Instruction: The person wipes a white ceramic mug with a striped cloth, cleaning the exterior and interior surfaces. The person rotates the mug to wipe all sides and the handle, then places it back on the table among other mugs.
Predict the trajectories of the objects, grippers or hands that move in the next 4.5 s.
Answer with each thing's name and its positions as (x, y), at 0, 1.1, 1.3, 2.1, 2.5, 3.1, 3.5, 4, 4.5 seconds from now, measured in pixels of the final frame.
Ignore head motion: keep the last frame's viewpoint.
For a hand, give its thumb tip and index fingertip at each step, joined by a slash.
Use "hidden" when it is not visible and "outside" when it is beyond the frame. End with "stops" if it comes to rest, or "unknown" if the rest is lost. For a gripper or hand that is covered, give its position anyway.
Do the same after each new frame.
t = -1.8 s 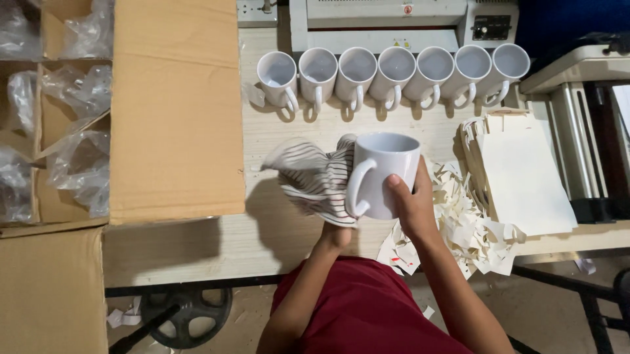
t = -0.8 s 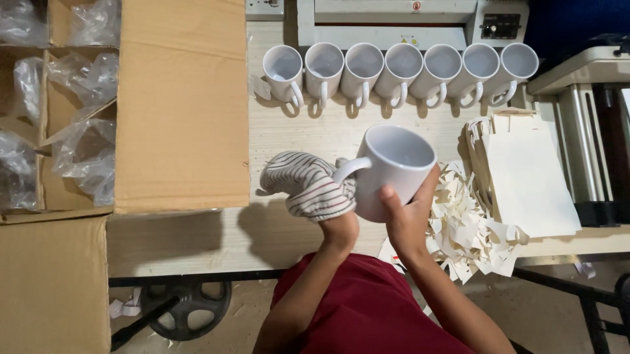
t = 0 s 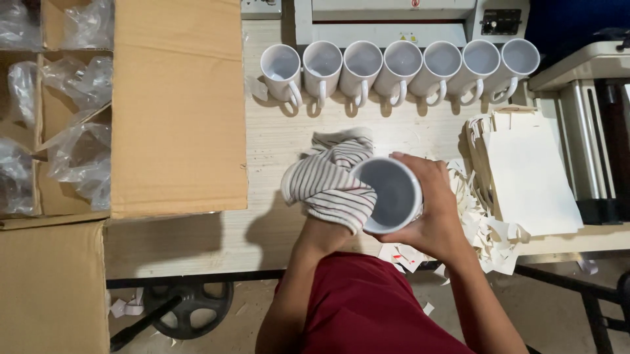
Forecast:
white ceramic mug: (388, 195) (386, 183) (386, 183) (374, 194) (378, 211) (363, 183) (368, 177) (368, 184) (403, 210)
striped cloth: (331, 182) (344, 212) (354, 212) (316, 193) (332, 189) (334, 238) (340, 220) (326, 207) (348, 223)
left hand: (364, 211)/(367, 206) (383, 241)/(383, 210) (388, 233)/(396, 211) (324, 179)/(336, 177) (325, 180)/(352, 179) (326, 176)/(352, 175) (322, 183)/(354, 180) (351, 212)/(370, 209) (384, 249)/(392, 242)
right hand: (373, 233)/(394, 163) (383, 217)/(375, 169) (378, 213)/(373, 166) (384, 241)/(409, 150) (417, 215)/(408, 218) (404, 192)/(395, 217) (419, 196)/(406, 219) (422, 175)/(398, 164) (440, 210)/(406, 178)

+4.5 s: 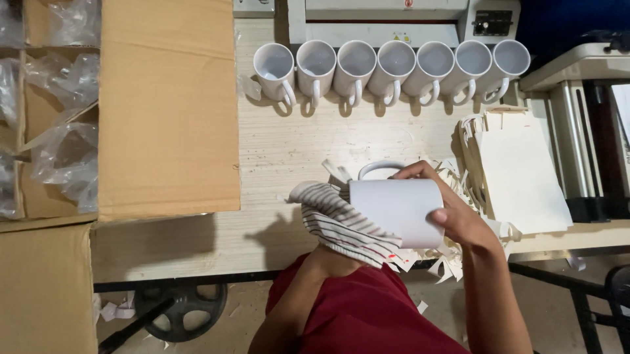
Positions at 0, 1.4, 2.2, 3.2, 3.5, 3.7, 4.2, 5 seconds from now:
white ceramic mug: (396, 212) (396, 222) (373, 204) (363, 196) (364, 201) (366, 201) (370, 204) (365, 200)
striped cloth: (341, 224) (344, 222) (323, 204) (319, 188) (311, 197) (318, 201) (322, 214) (325, 189)
left hand: (377, 251)/(385, 243) (381, 242)/(384, 234) (356, 220)/(356, 223) (336, 191)/(339, 196) (340, 205)/(341, 213) (352, 215)/(352, 216) (343, 237)/(346, 209) (358, 206)/(359, 196)
right hand: (432, 212)/(398, 179) (445, 259)/(414, 203) (376, 247)/(399, 169) (379, 233)/(389, 174) (392, 201)/(387, 164) (403, 177)/(368, 184) (390, 206)/(379, 175) (385, 195)/(373, 187)

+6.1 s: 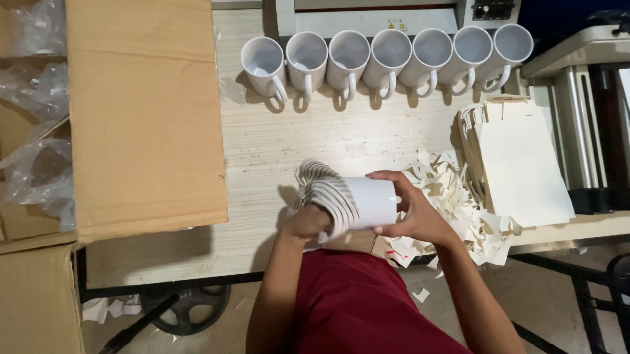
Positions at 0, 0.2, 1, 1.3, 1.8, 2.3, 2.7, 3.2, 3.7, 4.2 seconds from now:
white ceramic mug: (366, 203) (378, 204) (369, 187) (351, 183) (353, 179) (345, 177) (345, 171) stops
striped cloth: (326, 195) (327, 202) (331, 185) (323, 175) (333, 171) (326, 170) (303, 169) (301, 168) (301, 188) (305, 185)
left hand: (351, 207)/(357, 196) (358, 241)/(363, 214) (363, 209)/(363, 194) (350, 198)/(351, 182) (360, 184)/(356, 180) (356, 190)/(352, 182) (342, 174)/(337, 169) (332, 168)/(333, 170) (333, 185)/(339, 186) (341, 191)/(342, 185)
right hand: (374, 234)/(371, 179) (387, 218)/(376, 176) (392, 174)/(382, 172) (366, 195)/(365, 176) (366, 199)/(358, 184) (361, 177)/(353, 165) (364, 179)/(351, 173) (367, 177)/(357, 171) stops

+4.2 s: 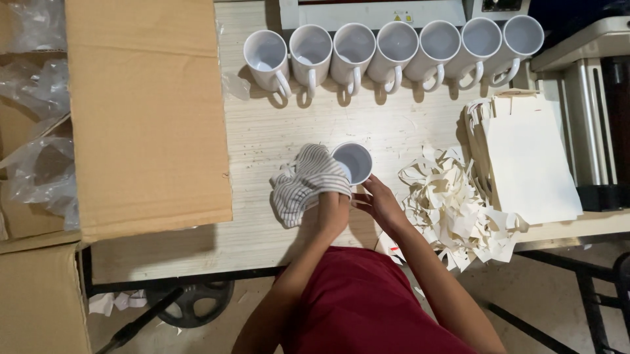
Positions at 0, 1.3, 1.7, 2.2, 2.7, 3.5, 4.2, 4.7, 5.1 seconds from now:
white ceramic mug: (350, 167) (357, 164) (352, 164) (354, 164) (351, 163) (351, 163) (349, 163) (357, 170) (362, 156)
striped cloth: (308, 183) (315, 186) (301, 169) (311, 165) (298, 167) (454, 158) (388, 159) (396, 163) (380, 165)
left hand: (345, 190)/(345, 183) (346, 195)/(344, 185) (335, 181)/(330, 169) (341, 167)/(334, 147) (313, 185)/(307, 166) (338, 214)/(344, 206) (319, 147)/(331, 146) (341, 141)/(364, 153) (328, 125)/(355, 122)
right hand: (367, 179)/(362, 172) (369, 182)/(365, 172) (354, 194)/(379, 157) (349, 186)/(369, 139) (347, 189)/(373, 146) (442, 181)/(442, 165) (375, 173)/(365, 179) (384, 181)/(390, 156) (384, 167)/(369, 165)

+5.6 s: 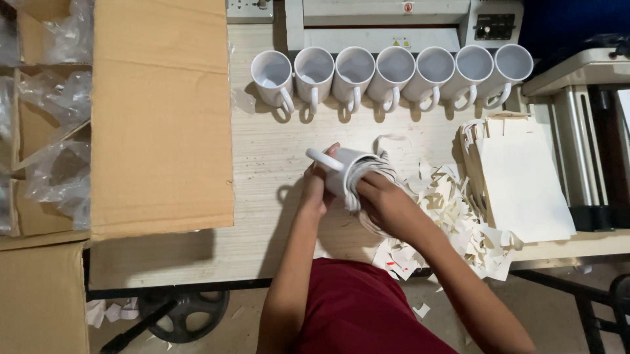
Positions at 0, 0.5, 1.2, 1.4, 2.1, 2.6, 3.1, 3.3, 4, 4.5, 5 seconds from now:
white ceramic mug: (348, 173) (354, 181) (355, 177) (357, 182) (335, 177) (341, 179) (360, 162) (358, 154) (346, 159) (346, 167) (358, 176)
striped cloth: (372, 184) (378, 179) (342, 231) (392, 183) (397, 214) (389, 167) (401, 166) (394, 174) (374, 188) (381, 182) (398, 176)
left hand: (330, 151)/(338, 145) (348, 158)/(340, 145) (336, 154)/(338, 159) (346, 157)/(341, 148) (300, 150)/(331, 147) (326, 157)/(342, 146) (313, 157)/(341, 147) (299, 148)/(342, 138) (309, 160)/(332, 150) (303, 167)/(321, 150) (315, 173)/(335, 159)
right hand: (359, 202)/(351, 186) (349, 197)/(339, 186) (348, 209)/(345, 193) (351, 204)/(344, 193) (472, 243)/(429, 199) (405, 209)/(380, 164) (393, 207)/(397, 154) (362, 228)/(351, 210) (353, 227)/(348, 206) (384, 195)/(365, 211) (374, 206)/(386, 162)

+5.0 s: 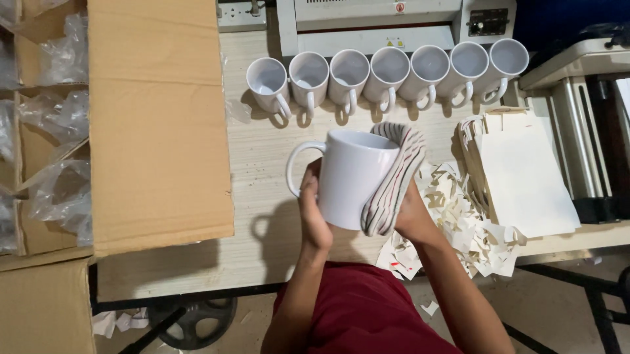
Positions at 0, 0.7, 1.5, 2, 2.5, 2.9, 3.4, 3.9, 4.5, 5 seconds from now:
white ceramic mug: (355, 179) (375, 171) (351, 183) (349, 183) (350, 185) (349, 185) (351, 174) (338, 178) (335, 174) (328, 180)
striped cloth: (396, 177) (398, 197) (383, 197) (378, 213) (392, 191) (374, 198) (387, 184) (366, 183) (365, 193) (371, 167)
left hand: (312, 178)/(332, 163) (340, 176)/(332, 159) (312, 162)/(313, 175) (306, 159)/(316, 159) (306, 157)/(318, 160) (309, 155)/(309, 153) (348, 187)/(329, 142) (312, 184)/(333, 175) (311, 181)/(309, 149) (302, 174)/(329, 161)
right hand: (373, 208)/(384, 163) (395, 172)/(383, 165) (362, 182)/(364, 167) (362, 200)/(371, 174) (382, 187)/(374, 178) (369, 182)/(368, 167) (384, 171)/(375, 161) (350, 189)/(370, 149) (355, 204)/(362, 172) (364, 159)/(365, 126)

